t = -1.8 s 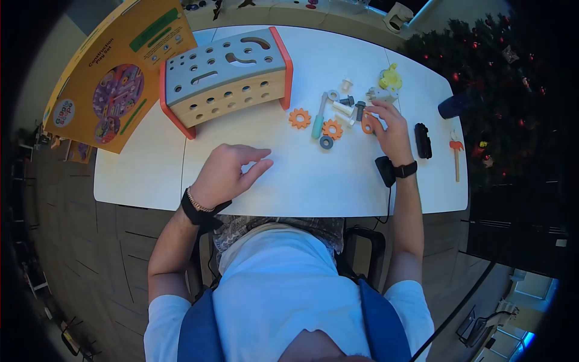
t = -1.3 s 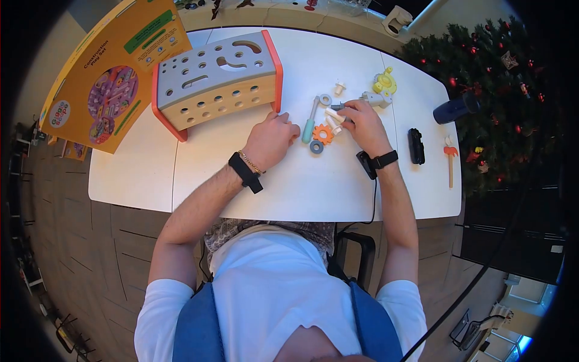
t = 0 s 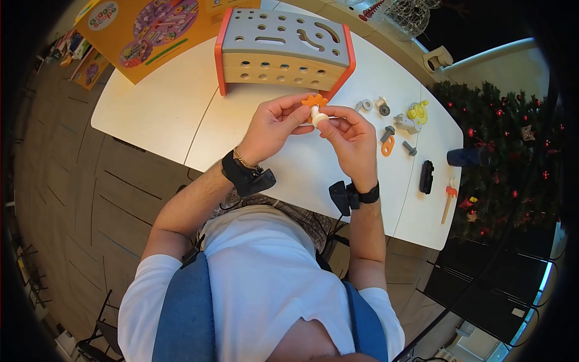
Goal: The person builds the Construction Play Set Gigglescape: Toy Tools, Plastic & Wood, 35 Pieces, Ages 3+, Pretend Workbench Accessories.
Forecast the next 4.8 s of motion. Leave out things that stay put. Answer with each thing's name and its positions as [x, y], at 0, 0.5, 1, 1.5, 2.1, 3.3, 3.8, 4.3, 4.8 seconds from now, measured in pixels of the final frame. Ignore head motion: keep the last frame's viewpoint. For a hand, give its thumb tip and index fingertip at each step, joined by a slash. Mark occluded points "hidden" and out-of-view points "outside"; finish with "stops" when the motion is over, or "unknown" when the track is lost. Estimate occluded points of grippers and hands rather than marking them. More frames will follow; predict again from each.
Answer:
orange gear: [314, 100] [309, 106] [268, 84] [268, 71] [266, 67] [268, 71] stops
long white bolt: [318, 116] [299, 105] [265, 80] [266, 78] [265, 75] [269, 78] stops
short gray bolt: [384, 110] [384, 110] [384, 110] [384, 110] [384, 110] [384, 110] [384, 110] [394, 122] [382, 109]
left hand: [305, 107]/[313, 93] [294, 100]/[294, 78] [250, 84]/[255, 36] [251, 73]/[255, 38] [262, 81]/[254, 39] [259, 92]/[256, 59] [269, 167]/[267, 139] [275, 165]/[269, 138] unknown
right hand: [320, 121]/[322, 106] [301, 118]/[307, 100] [266, 91]/[273, 77] [266, 81]/[275, 68] [277, 75]/[296, 42] [323, 112]/[333, 96] [396, 121]/[404, 118] [382, 120]/[390, 113] [383, 132]/[392, 126]

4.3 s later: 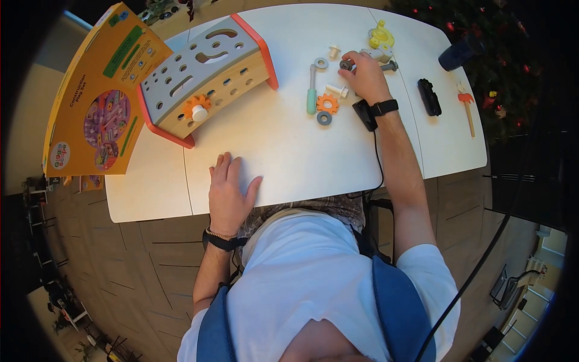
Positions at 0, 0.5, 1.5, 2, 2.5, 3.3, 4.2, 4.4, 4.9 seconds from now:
wooden toy workbench: [206, 78] [206, 78] [206, 78] [204, 76] [202, 77] [203, 73] [251, 90] [270, 99] [290, 112]
short gray bolt: [346, 65] [334, 58] [341, 66] [262, 87] [233, 84] hidden hidden [205, 106] [219, 116]
dark gray round nut: [324, 118] [324, 118] [324, 118] [324, 118] [324, 118] [324, 118] [289, 68] [253, 80] [234, 106]
right hand: [341, 69]/[345, 57] [349, 80]/[355, 69] [337, 66]/[338, 58] [263, 97]/[260, 80] [233, 81]/[253, 73] [340, 82]/[346, 81] [286, 72]/[285, 62] [253, 79]/[242, 75] [233, 117]/[227, 99]

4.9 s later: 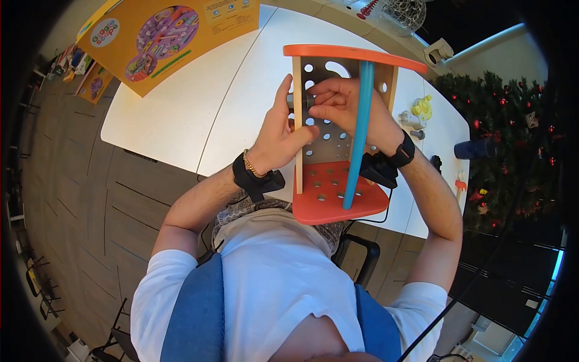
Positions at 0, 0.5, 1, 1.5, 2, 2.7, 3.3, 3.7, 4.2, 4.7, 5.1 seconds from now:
wooden toy workbench: [342, 131] [338, 130] [343, 128] [352, 106] [287, 66] [299, 89] [301, 83] [302, 83] [295, 81] stops
orange gear: hidden hidden hidden [279, 114] hidden hidden hidden hidden [267, 101] stops
short gray bolt: [291, 100] [290, 108] [294, 112] [283, 89] [262, 86] hidden hidden hidden hidden hidden hidden
short white bolt: [386, 100] [386, 100] [386, 100] [386, 100] [386, 100] [386, 100] [386, 100] [382, 97] [371, 90] [360, 90] [358, 91]
green-handled toy screwdriver: [356, 126] [356, 126] [356, 126] [356, 126] [356, 126] [356, 126] [356, 126] [356, 126] [356, 126] [356, 126] [377, 111]
left hand: [312, 127]/[287, 77] [313, 134]/[281, 80] [317, 141]/[286, 77] [315, 128]/[286, 39] [264, 90]/[282, 50] [281, 113]/[321, 100] [296, 108]/[332, 86] [304, 106]/[339, 86] [340, 128]/[343, 87] [348, 131]/[359, 80] [348, 130]/[356, 82]
right hand: [312, 110]/[310, 92] [309, 90]/[318, 115] [311, 108]/[306, 118] [358, 112]/[343, 110] [411, 140]/[412, 139] [449, 151]/[449, 154] [417, 119]/[419, 114] [386, 95]/[394, 93] [369, 94]/[375, 82] [380, 104]/[386, 98] [345, 128]/[360, 136]

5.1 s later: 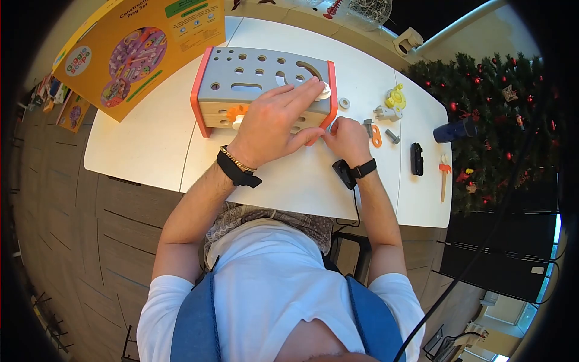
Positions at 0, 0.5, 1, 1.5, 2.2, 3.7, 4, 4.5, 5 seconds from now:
green-handled toy screwdriver: [349, 109] [376, 82] [367, 64] [350, 61] [350, 63] [343, 61] [343, 62] [352, 61] [366, 63]
left hand: [320, 131]/[322, 82] [321, 121]/[324, 82] [326, 98]/[315, 77] [324, 101]/[315, 78] [333, 98]/[325, 77] [334, 88]/[331, 84] [336, 88]/[327, 84] [344, 71]/[342, 52] [353, 76]/[355, 55]
right hand: [320, 129]/[336, 135] [396, 96]/[395, 94] [395, 56]/[390, 44] [376, 49]/[365, 37] [353, 52]/[363, 41] [352, 56]/[352, 41] [361, 56]/[364, 39] [356, 54]/[358, 30] [361, 65]/[356, 44]

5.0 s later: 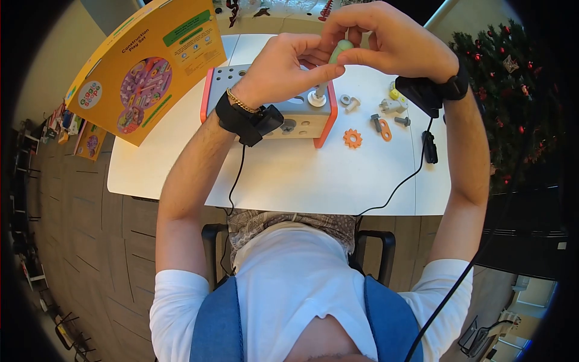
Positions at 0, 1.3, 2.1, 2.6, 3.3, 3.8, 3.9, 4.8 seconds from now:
green-handled toy screwdriver: [335, 62] [336, 68] [374, 152] stops
yellow and gray plastic toy: [394, 98] [394, 98] [394, 98] [401, 88] [384, 80] [369, 80] stops
orange two-hole plate: [385, 130] [385, 130] [385, 130] [385, 130] [385, 130] [385, 130] [385, 130] [368, 148]
left hand: [341, 75]/[340, 55] [333, 97]/[333, 48] [309, 147]/[312, 99] [310, 143]/[312, 98] [308, 139]/[312, 98] [308, 140]/[312, 98] [310, 139]/[313, 101] [346, 153]/[352, 153]
right hand: [340, 63]/[334, 44] [335, 72]/[335, 59] [379, 116]/[390, 122] [399, 88]/[408, 95] [391, 85]/[398, 74] [393, 104]/[399, 100] [393, 124]/[398, 120] [368, 151]/[367, 143]

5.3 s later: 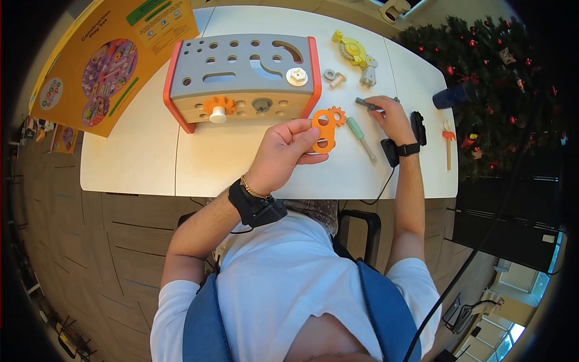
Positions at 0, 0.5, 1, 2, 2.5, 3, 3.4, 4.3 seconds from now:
orange two-hole plate: [323, 131] [324, 130] [333, 155] [321, 142] [318, 131] [297, 111] [241, 38] [232, 50]
long gray bolt: [366, 104] [347, 137] [325, 143] [314, 128] [312, 128] [288, 96] [238, 24] [231, 28]
long gray bolt: [395, 100] [395, 100] [395, 100] [391, 101] [333, 153] [296, 126] [241, 34] [231, 43]
left hand: [314, 127]/[325, 124] [318, 133]/[324, 116] [328, 159]/[328, 131] [315, 130]/[321, 121] [320, 145]/[318, 112] [293, 106]/[298, 76] [239, 12]/[244, 7] [237, 33]/[241, 21]
right hand: [372, 111]/[366, 98] [354, 142]/[354, 129] [330, 135]/[341, 134] [394, 104]/[393, 96] [326, 170]/[343, 156] [291, 121]/[305, 114] outside/[245, 10] [239, 24]/[251, 26]

